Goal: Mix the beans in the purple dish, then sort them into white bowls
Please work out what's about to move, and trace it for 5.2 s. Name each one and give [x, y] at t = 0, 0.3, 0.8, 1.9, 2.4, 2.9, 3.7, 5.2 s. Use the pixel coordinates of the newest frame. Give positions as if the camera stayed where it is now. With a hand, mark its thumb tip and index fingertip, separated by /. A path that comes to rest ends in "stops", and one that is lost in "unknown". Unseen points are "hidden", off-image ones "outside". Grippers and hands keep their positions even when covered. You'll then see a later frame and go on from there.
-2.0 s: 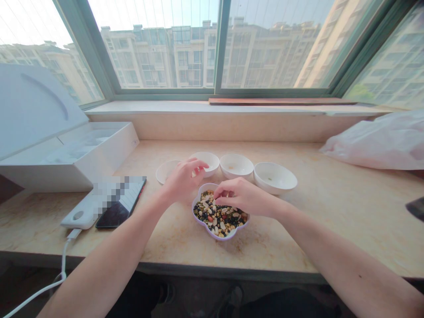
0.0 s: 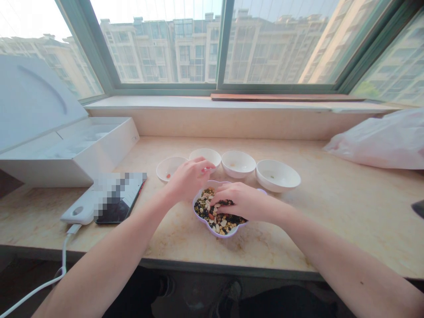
left hand: [209, 170]/[215, 171] [206, 170]/[213, 169] [205, 169]/[213, 169] [210, 173]/[212, 177] [212, 169]/[218, 167] [209, 173]/[211, 175] [180, 164]/[180, 168] [205, 159]/[207, 163]
right hand: [216, 211]/[210, 213] [215, 209]/[210, 212] [211, 218]/[207, 219] [216, 188]/[214, 190] [217, 184]/[216, 186] [219, 188]/[218, 187] [236, 205]/[226, 212] [214, 198]/[208, 191]

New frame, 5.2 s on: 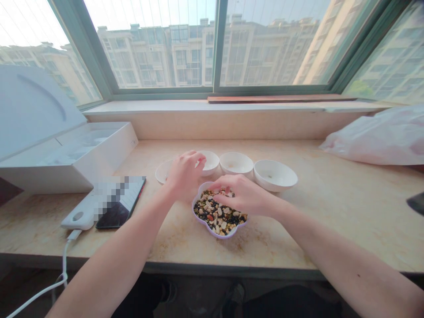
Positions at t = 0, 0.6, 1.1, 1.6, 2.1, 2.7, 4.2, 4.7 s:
left hand: [204, 161]/[206, 165] [206, 164]/[208, 164] [207, 173]/[212, 176] [208, 175]/[214, 179] [209, 175]/[215, 179] [224, 209]/[229, 206] [182, 165]/[183, 171] [186, 166]/[187, 170]
right hand: [214, 199]/[208, 193] [213, 219]/[203, 205] [216, 207]/[210, 210] [218, 204]/[211, 208] [217, 201]/[206, 202] [240, 160]/[233, 160] [221, 202]/[214, 193] [222, 221]/[211, 212]

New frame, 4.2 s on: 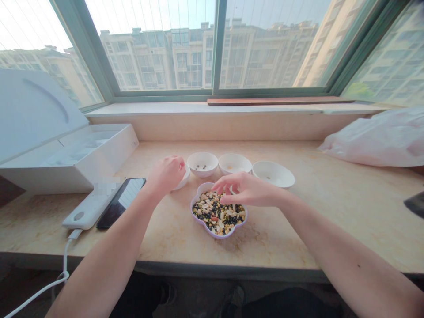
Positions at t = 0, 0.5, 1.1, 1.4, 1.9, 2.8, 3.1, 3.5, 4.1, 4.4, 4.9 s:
left hand: [182, 166]/[182, 172] [185, 167]/[186, 171] [186, 167]/[188, 170] [186, 167]/[189, 169] [208, 177]/[213, 177] [202, 162]/[203, 160] [199, 165]/[203, 162] [202, 169]/[207, 168] [217, 180]/[221, 176] [216, 179]/[220, 180] [201, 164]/[202, 166]
right hand: [220, 202]/[212, 193] [220, 221]/[210, 213] [219, 213]/[213, 215] [218, 213]/[214, 215] [213, 190]/[212, 193] [217, 229]/[203, 214] [214, 219]/[206, 217] [216, 209]/[208, 211] [217, 181]/[218, 176] [218, 178]/[217, 169] [224, 192]/[218, 197]

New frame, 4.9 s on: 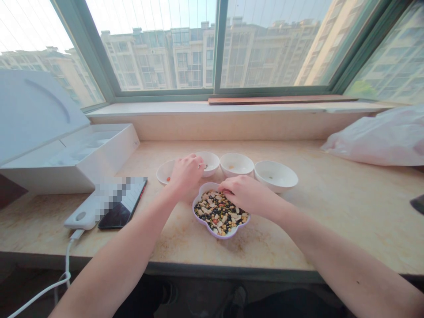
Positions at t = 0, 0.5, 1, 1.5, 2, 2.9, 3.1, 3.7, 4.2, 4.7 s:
left hand: [202, 164]/[203, 166] [205, 164]/[206, 165] [205, 175]/[202, 183] [203, 185]/[197, 197] [200, 178]/[199, 187] [205, 174]/[202, 183] [205, 174]/[202, 183] [205, 173]/[201, 183] [206, 173]/[204, 183] [214, 175]/[217, 175]
right hand: [225, 192]/[220, 197] [222, 196]/[217, 201] [222, 192]/[218, 195] [234, 166]/[231, 167] [233, 167]/[227, 167] [217, 210]/[211, 211] [219, 210]/[216, 209] [223, 206]/[218, 211] [214, 196]/[210, 197] [217, 181]/[210, 179]

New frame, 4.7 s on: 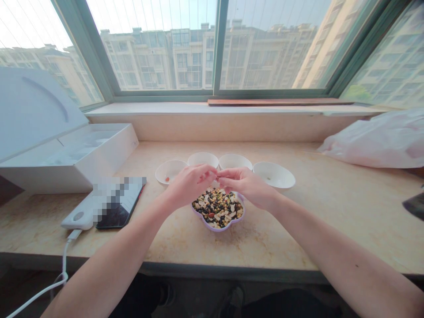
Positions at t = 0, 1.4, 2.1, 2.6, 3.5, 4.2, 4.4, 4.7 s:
left hand: [213, 176]/[216, 176] [182, 166]/[184, 170] [188, 168]/[190, 169] [207, 172]/[208, 176] [181, 160]/[186, 161] [179, 168]/[178, 176] [181, 166]/[183, 172] [193, 168]/[197, 169]
right hand: [216, 182]/[209, 180] [215, 214]/[207, 214] [213, 204]/[211, 206] [213, 189]/[207, 191] [214, 202]/[209, 199] [215, 205]/[212, 209] [215, 202]/[213, 207] [215, 195]/[211, 201]

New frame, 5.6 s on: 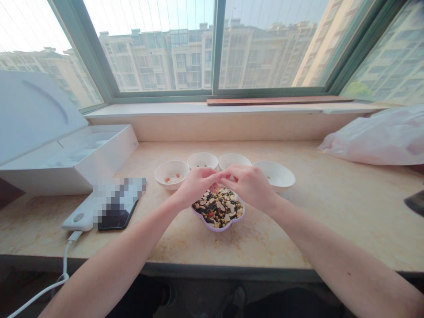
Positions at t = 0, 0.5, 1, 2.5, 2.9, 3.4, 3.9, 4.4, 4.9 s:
left hand: [226, 175]/[224, 184] [200, 161]/[202, 165] [201, 164]/[203, 167] [205, 159]/[206, 162] [198, 160]/[197, 159] [200, 161]/[202, 162] [214, 164]/[218, 164] [222, 171]/[226, 171] [205, 161]/[205, 166]
right hand: [218, 177]/[218, 182] [213, 203]/[208, 205] [211, 217]/[205, 216] [216, 195]/[212, 196] [212, 214]/[205, 215] [215, 206]/[209, 208] [217, 182]/[212, 180] [223, 168]/[226, 164] [231, 190]/[223, 192]

